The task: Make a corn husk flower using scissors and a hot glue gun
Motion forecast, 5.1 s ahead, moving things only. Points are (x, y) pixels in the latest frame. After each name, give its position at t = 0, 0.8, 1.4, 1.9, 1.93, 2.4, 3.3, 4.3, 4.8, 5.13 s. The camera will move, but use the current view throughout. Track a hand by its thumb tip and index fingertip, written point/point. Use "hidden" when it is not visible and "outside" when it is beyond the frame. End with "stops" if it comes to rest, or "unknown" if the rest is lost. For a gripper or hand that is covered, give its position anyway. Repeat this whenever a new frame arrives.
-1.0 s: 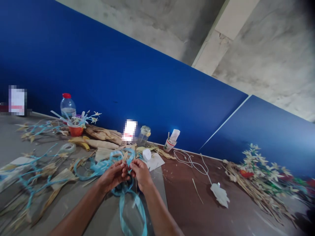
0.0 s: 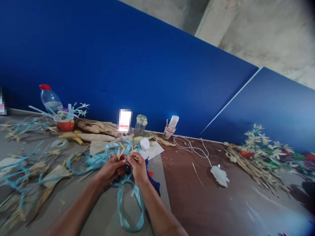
thin stick with husk bud: (132, 150) (133, 154) (133, 152) (133, 158) (134, 158) (131, 152) (130, 146) (125, 156) (130, 151) (131, 150)
small corn husk petal: (121, 153) (122, 153) (124, 152) (113, 145) (112, 144) (104, 144) (105, 145) (118, 147) (116, 146) (119, 147)
left hand: (127, 160)/(126, 159) (127, 163)/(129, 159) (128, 161)/(127, 161) (119, 152)/(119, 153) (118, 152)/(118, 152) (111, 148)/(111, 151) (110, 148)/(109, 148) (123, 155)/(121, 156) (119, 150)/(121, 151) (125, 155)/(123, 153)

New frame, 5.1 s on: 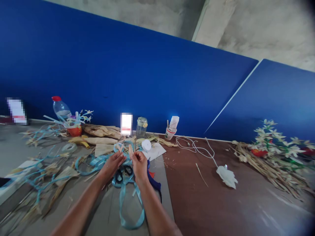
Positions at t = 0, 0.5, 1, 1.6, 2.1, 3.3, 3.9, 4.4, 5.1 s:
broad pale corn husk: (104, 150) (105, 147) (93, 128) (123, 148) (127, 147) (128, 150) (127, 151) stops
left hand: (126, 156)/(124, 154) (105, 147)/(107, 143) (98, 136)/(97, 136) (125, 154)/(126, 152) (124, 156)/(127, 153) (127, 158)/(128, 155) (128, 158)/(127, 156) (125, 157)/(125, 154) (125, 156)/(125, 154)
right hand: (132, 154)/(132, 157) (133, 153)/(133, 157) (132, 153)/(132, 156) (129, 157)/(127, 158) (130, 158)/(128, 158) (130, 159)/(127, 160) (129, 162)/(127, 164) stops

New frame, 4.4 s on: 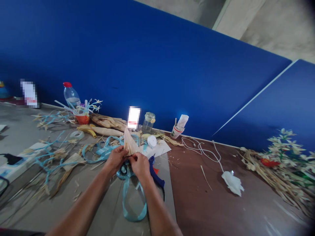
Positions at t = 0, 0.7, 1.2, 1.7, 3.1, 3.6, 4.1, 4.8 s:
black-handled scissors: (125, 168) (125, 168) hidden hidden (124, 168) (129, 160) (125, 162) (126, 159)
broad pale corn husk: (130, 144) (131, 143) (140, 148) (141, 159) (124, 140) (122, 141) (125, 143) (120, 139)
long light blue ribbon: (133, 188) (133, 188) (133, 188) (133, 188) (133, 188) (128, 185) (126, 183) (120, 189)
left hand: (131, 150)/(130, 147) (131, 149)/(131, 147) (138, 158)/(137, 158) (137, 163)/(137, 163) (125, 146)/(125, 144) (126, 147)/(126, 145) (126, 150)/(126, 146) (123, 146)/(122, 143)
right hand: (131, 157)/(131, 159) (132, 156)/(132, 158) (138, 149)/(140, 151) (155, 144)/(153, 147) (133, 164)/(132, 161) (139, 156)/(136, 154) (140, 155)/(137, 155) (135, 158)/(137, 147)

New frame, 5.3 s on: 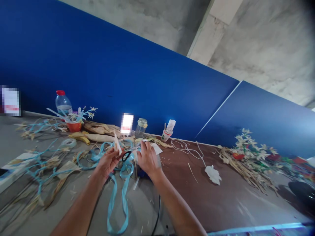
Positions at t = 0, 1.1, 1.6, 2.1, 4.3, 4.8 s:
black-handled scissors: (131, 153) (160, 142) (154, 149) (148, 149) (145, 150) (148, 151)
broad pale corn husk: (117, 144) (135, 156) (128, 153) hidden (132, 160) (129, 153)
left hand: (120, 151)/(120, 147) (132, 161)/(131, 162) (128, 157)/(127, 155) unknown
right hand: (139, 151)/(140, 141) (177, 143)/(158, 143) (160, 149)/(149, 149) (147, 152)/(146, 148) (141, 153)/(145, 148) (147, 149)/(149, 147)

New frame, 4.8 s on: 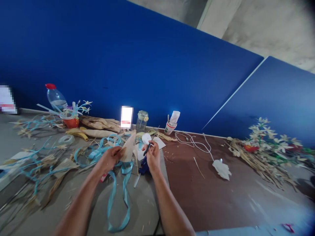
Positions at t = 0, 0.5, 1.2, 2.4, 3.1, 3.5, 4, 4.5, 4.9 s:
black-handled scissors: (148, 147) (144, 152) (140, 161) (137, 162) stops
broad pale corn husk: (128, 149) (128, 151) (128, 159) (127, 162) (126, 165) stops
left hand: (126, 153)/(123, 156) (125, 153)/(123, 156) (125, 159)/(123, 160) (124, 161)/(121, 163) (123, 161)/(119, 163) (123, 160)/(121, 162) (125, 162)/(119, 164) stops
right hand: (146, 145)/(149, 142) (141, 154)/(140, 148) (142, 171)/(137, 166) (141, 173)/(138, 173) (141, 174)/(139, 171) (142, 174)/(139, 170) (142, 174)/(138, 171) (142, 174)/(138, 171) (140, 172)/(138, 170)

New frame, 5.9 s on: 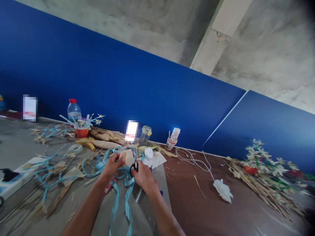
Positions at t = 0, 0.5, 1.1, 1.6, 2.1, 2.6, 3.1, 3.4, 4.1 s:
black-handled scissors: (135, 163) (132, 170) (132, 173) (132, 177) stops
broad pale corn husk: (127, 157) (128, 160) (129, 160) (125, 158) (131, 160) (136, 164) stops
left hand: (126, 159)/(124, 158) (126, 158)/(124, 159) (126, 157)/(125, 158) (126, 157)/(124, 159) (130, 159)/(127, 161) (135, 163)/(131, 165) (135, 164)/(131, 166) (136, 165)/(133, 166) (134, 162)/(132, 164)
right hand: (134, 170)/(137, 164) (135, 169)/(135, 170) (133, 173)/(135, 173) (134, 177)/(136, 176) (132, 160)/(131, 154) (135, 160)/(134, 161) stops

